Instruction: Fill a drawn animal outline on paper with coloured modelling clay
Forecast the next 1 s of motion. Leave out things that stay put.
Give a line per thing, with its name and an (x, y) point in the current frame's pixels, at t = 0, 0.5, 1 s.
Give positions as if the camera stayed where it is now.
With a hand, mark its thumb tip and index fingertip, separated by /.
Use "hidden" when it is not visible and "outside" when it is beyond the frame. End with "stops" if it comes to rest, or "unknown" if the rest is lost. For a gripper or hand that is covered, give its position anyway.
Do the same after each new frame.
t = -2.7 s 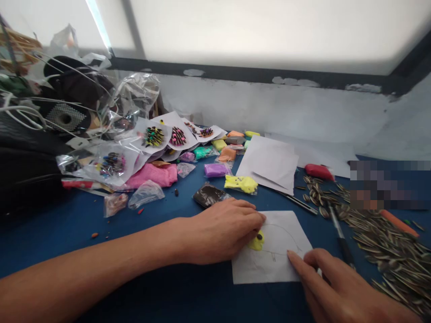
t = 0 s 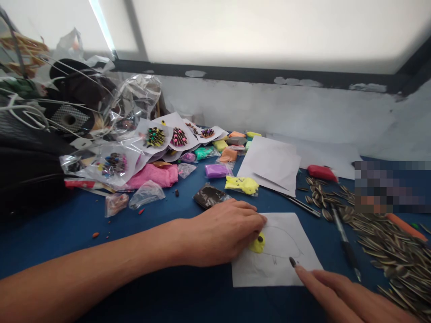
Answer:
left hand: (257, 235)/(255, 243) (281, 250)/(276, 254) (293, 251)/(296, 285)

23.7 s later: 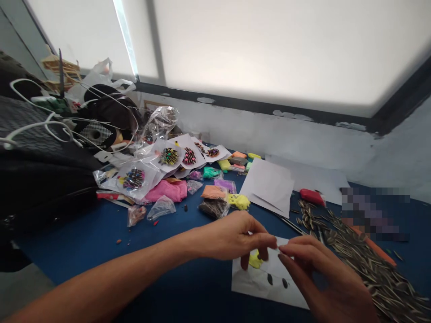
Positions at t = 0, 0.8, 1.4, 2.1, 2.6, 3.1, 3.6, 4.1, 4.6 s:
small orange clay piece: (278, 249) (252, 249) (242, 248) (243, 250) (243, 253) stops
left hand: (278, 242)/(273, 261) (239, 234)/(244, 235) (238, 233)/(242, 235) (239, 234)/(242, 235) (240, 233)/(243, 236) (239, 236)/(243, 236) (238, 234)/(241, 235) (234, 229)/(236, 230) (233, 227)/(234, 233)
right hand: (281, 259)/(276, 251) (255, 252)/(252, 253) (248, 247)/(245, 248) (262, 267)/(243, 250) (268, 261)/(248, 242) (271, 260)/(244, 245) (274, 256)/(251, 240) (283, 240)/(282, 245) (286, 243)/(284, 250)

